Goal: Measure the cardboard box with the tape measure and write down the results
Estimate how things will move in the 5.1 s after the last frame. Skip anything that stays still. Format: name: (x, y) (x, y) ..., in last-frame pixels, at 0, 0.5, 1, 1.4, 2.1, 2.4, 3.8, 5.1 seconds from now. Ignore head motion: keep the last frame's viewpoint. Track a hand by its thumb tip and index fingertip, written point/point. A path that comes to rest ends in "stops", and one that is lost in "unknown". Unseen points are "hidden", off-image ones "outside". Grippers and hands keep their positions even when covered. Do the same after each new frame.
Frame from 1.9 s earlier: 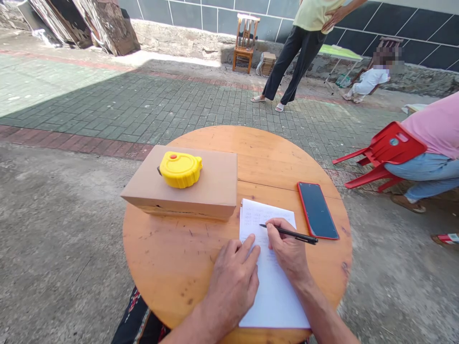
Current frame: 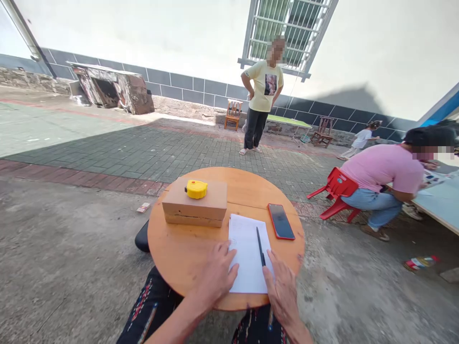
brown cardboard box: (196, 204) (196, 204) (196, 204) (196, 204) (196, 204) (196, 204) (197, 230) (193, 236)
yellow tape measure: (196, 189) (196, 189) (196, 189) (196, 189) (196, 189) (196, 189) (244, 230) (240, 211)
left hand: (233, 264)/(237, 256) (237, 292)/(239, 269) (243, 290)/(238, 269) (242, 292)/(238, 270) (236, 291)/(236, 268) (188, 255)/(188, 235) (165, 244)/(162, 231) (140, 205)/(136, 219)
right hand: (265, 267)/(266, 252) (266, 266)/(266, 252) (262, 267)/(261, 255) (261, 268)/(262, 255) (266, 263)/(266, 253) (271, 258)/(271, 249) (248, 229)/(244, 221) (230, 213)/(235, 207)

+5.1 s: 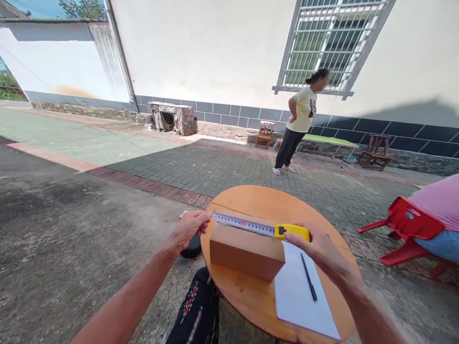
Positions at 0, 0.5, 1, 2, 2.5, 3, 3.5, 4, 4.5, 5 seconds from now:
brown cardboard box: (247, 250) (247, 250) (247, 250) (247, 250) (247, 250) (247, 250) (247, 250) (251, 247) (250, 223) (248, 219)
yellow tape measure: (293, 233) (295, 230) (303, 235) (310, 243) (253, 314) (253, 310) (253, 312) (270, 322) (272, 311) (264, 257)
left hand: (213, 213)/(207, 224) (221, 216)/(213, 223) (226, 219)/(215, 226) (222, 204)/(214, 213) (256, 210)/(250, 217) (250, 215)/(245, 221) (251, 215)/(249, 222) (248, 233)/(252, 228) (245, 207)/(249, 203) (239, 213)/(242, 208)
right hand: (287, 233)/(287, 228) (289, 228)/(293, 234) (299, 232)/(300, 234) (304, 244)/(306, 237) (253, 324)/(247, 282) (268, 298)/(244, 277) (268, 296)/(247, 277) (283, 331)/(256, 289) (284, 317)/(262, 282) (265, 243)/(257, 244)

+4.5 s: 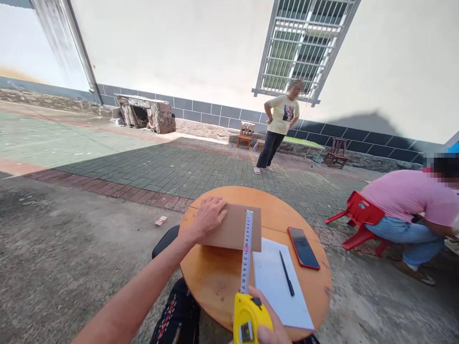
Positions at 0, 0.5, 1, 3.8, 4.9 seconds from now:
brown cardboard box: (229, 227) (227, 223) (224, 218) stops
yellow tape measure: (251, 320) (244, 264) (241, 243) (227, 212) (215, 208)
black pen: (286, 273) (286, 273) (286, 273) (286, 273) (292, 265)
left hand: (224, 212)/(229, 207) (218, 218)/(221, 211) (208, 232)/(210, 223) (199, 289)/(206, 283) (278, 336)/(280, 315)
right hand: (261, 327)/(241, 290) (243, 249)/(236, 250) (237, 226)/(230, 239) (223, 216)/(224, 203) (292, 269)/(286, 256)

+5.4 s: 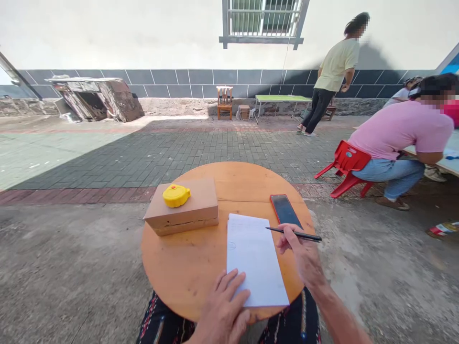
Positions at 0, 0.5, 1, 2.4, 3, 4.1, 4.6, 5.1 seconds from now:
black pen: (294, 233) (265, 230) (258, 229) (256, 228) (255, 228) (256, 228) stops
left hand: (243, 311)/(249, 299) (245, 262)/(254, 258) stops
right hand: (285, 228)/(280, 229) (254, 227)/(253, 229) (250, 228)/(250, 231) (249, 228)/(248, 232) (249, 228)/(248, 232) (250, 228)/(249, 232) stops

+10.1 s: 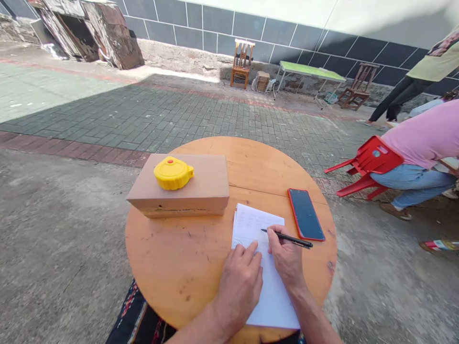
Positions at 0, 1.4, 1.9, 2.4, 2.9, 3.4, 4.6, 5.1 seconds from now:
yellow tape measure: (173, 173) (173, 173) (173, 173) (173, 173) (173, 173) (173, 173) (173, 173) (196, 174)
black pen: (287, 237) (277, 250) (276, 254) (276, 254) (276, 254) (276, 254) (276, 254) hidden
left hand: (256, 267)/(262, 263) (255, 268)/(262, 263) (256, 269)/(264, 264) (234, 316)/(237, 289) (238, 310)/(243, 287) (243, 312)/(245, 290) (113, 237)/(112, 212) (133, 197)/(139, 181)
right hand: (270, 228)/(268, 232) (285, 244)/(269, 231) (305, 248)/(292, 238) (295, 252)/(281, 244) (309, 250)/(295, 241) (309, 253)/(297, 246) (229, 199)/(234, 182) (173, 185)/(195, 166)

